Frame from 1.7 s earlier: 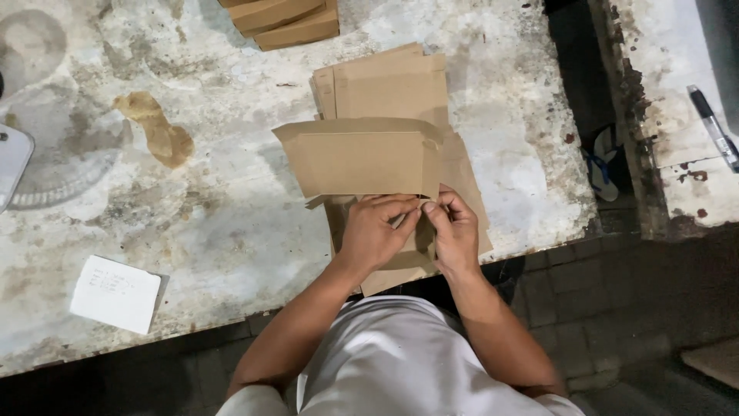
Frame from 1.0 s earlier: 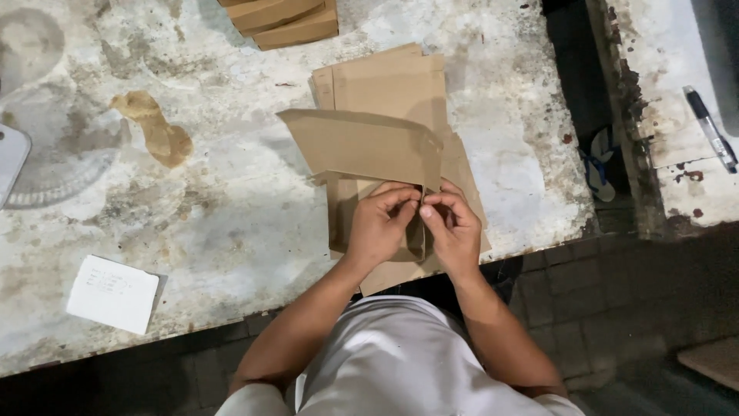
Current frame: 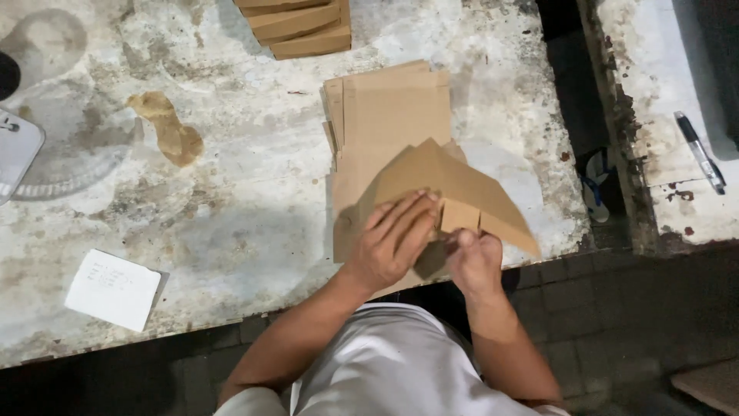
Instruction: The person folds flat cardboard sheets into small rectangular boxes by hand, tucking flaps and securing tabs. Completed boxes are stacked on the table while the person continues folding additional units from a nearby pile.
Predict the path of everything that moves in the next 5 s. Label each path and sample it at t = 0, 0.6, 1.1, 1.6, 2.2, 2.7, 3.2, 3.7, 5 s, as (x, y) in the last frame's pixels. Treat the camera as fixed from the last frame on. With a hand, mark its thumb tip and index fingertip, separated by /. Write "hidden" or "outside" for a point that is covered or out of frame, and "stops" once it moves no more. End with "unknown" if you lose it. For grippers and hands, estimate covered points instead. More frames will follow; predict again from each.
brown cardboard box: (445, 208) (469, 219) (466, 237) (470, 243) (471, 242) (413, 223) (425, 206) (418, 203) (396, 215)
left hand: (436, 228)/(440, 210) (436, 229)/(431, 224) (440, 227)/(437, 223) (439, 226)/(442, 220) (451, 242)/(464, 224) (361, 199)/(370, 196) (387, 198)/(390, 186) (404, 204)/(382, 184) (441, 229)/(442, 233)
right hand: (458, 223)/(447, 213) (458, 222)/(471, 213) (455, 223)/(469, 213) (469, 233)/(482, 225) (477, 223)/(498, 212) (512, 209)/(554, 197) (481, 204)/(473, 181) (462, 216)/(493, 200) (450, 232)/(452, 228)

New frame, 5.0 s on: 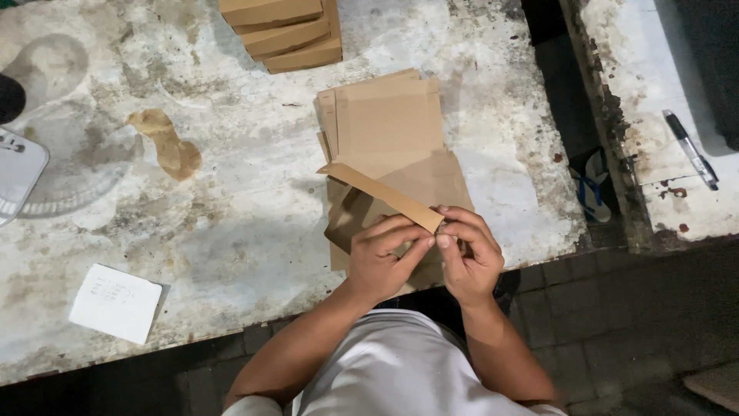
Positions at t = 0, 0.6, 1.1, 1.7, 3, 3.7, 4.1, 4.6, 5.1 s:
brown cardboard box: (387, 220) (383, 221) (383, 232) (415, 205) (460, 213) (466, 213) (469, 215) (470, 215) (468, 221)
left hand: (431, 232)/(432, 235) (427, 236)/(435, 237) (416, 236)/(423, 225) (366, 201)/(358, 190) (416, 231)/(418, 229) (416, 227)/(422, 226) (424, 233)/(429, 230) (421, 235)/(426, 227) (424, 239)/(431, 229)
right hand: (440, 234)/(443, 230) (434, 236)/(448, 226) (434, 229)/(441, 222) (458, 227)/(468, 224) (432, 236)/(440, 232) (433, 238)/(443, 222) (432, 241)/(440, 223) (438, 228)/(438, 223) (426, 228)/(432, 228)

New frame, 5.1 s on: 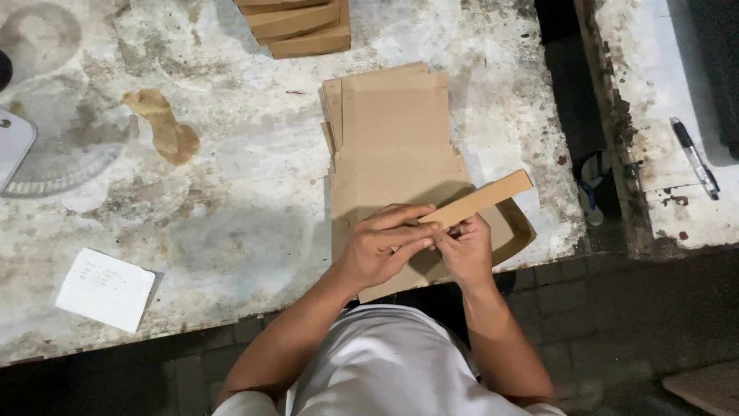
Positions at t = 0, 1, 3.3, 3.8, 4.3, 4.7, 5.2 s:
brown cardboard box: (476, 220) (408, 181) outside outside stops
brown cardboard box blank: (395, 162) (395, 162) (395, 162) (415, 177) (427, 172) (446, 156) (404, 178)
left hand: (433, 236)/(442, 227) (346, 197)/(341, 179) (238, 4)/outside (416, 267)/(423, 235) (414, 265)/(413, 246) (384, 240)/(388, 237) (420, 282)/(422, 268)
right hand: (431, 225)/(436, 226) (439, 235)/(464, 203) unknown

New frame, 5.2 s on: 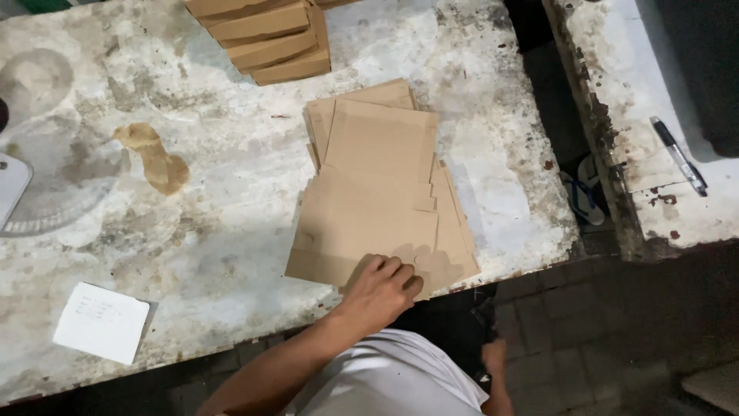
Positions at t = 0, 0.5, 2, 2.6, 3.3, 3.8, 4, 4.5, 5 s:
brown cardboard box blank: (372, 199) (371, 194) (385, 191) (372, 196) (381, 184) (393, 176) (401, 171) stops
left hand: (415, 293)/(415, 279) (405, 285)/(410, 281) (409, 256)/(398, 244) (399, 254)/(405, 243) (352, 247)/(343, 236) (351, 242)/(347, 231) (373, 253)/(357, 240) (380, 253)/(375, 246) (379, 253)/(373, 246)
right hand: (496, 330)/(501, 328) (435, 254)/(426, 250) (409, 265)/(417, 260) (424, 248)/(437, 253) (406, 261)/(420, 242) (400, 262)/(408, 262) (401, 253)/(408, 256) (393, 257)/(392, 244) (394, 257)/(394, 238)

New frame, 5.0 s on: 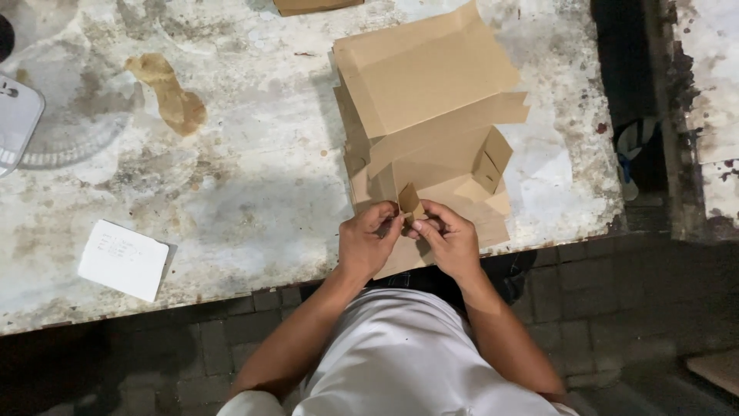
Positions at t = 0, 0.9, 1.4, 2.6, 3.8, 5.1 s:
brown cardboard box blank: (433, 127) (408, 133) (424, 147) (398, 166) (410, 167) (495, 207)
left hand: (403, 216)/(396, 209) (420, 213)/(408, 215) (363, 207)/(360, 212) (436, 198)/(437, 195) (438, 213)/(444, 205) (426, 228)/(422, 233)
right hand: (418, 222)/(418, 202) (412, 243)/(412, 185) (468, 204)/(500, 166) (451, 198)/(452, 207) (444, 198)/(453, 199) (471, 210)/(485, 210)

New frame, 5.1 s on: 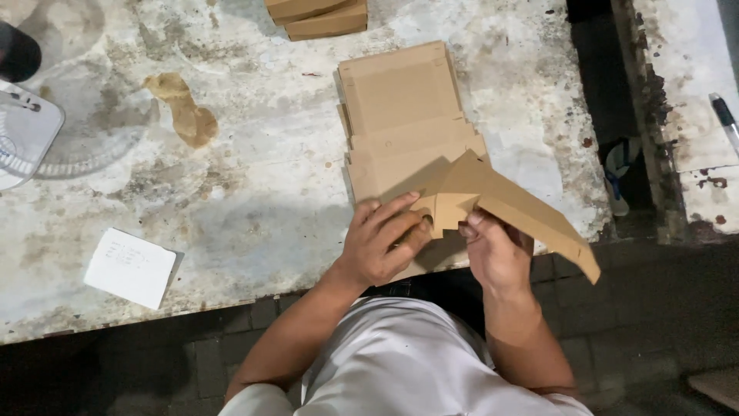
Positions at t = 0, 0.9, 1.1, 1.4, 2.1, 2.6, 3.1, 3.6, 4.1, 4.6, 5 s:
brown cardboard box blank: (491, 208) (494, 228) (493, 231) (494, 229) (480, 228) (421, 190) (434, 209) (431, 185) (421, 192) (422, 193) (406, 192)
left hand: (428, 227)/(424, 232) (440, 207)/(437, 206) (442, 210)/(438, 208) (450, 217)/(448, 215) (446, 223)/(455, 204) (373, 182)/(378, 188) (398, 189)/(400, 185) (442, 217)/(433, 198) (450, 212)/(444, 214) (453, 216)/(450, 218) (456, 218)/(453, 217)
right hand: (469, 213)/(481, 213) (449, 214)/(457, 211) (445, 211)/(453, 209) (451, 219)/(458, 218) (441, 221)/(453, 223) (514, 200)/(520, 172) (475, 199)/(480, 196) (461, 208)/(497, 191) (473, 218)/(475, 214) (467, 218)/(470, 217) (460, 219)/(462, 215)

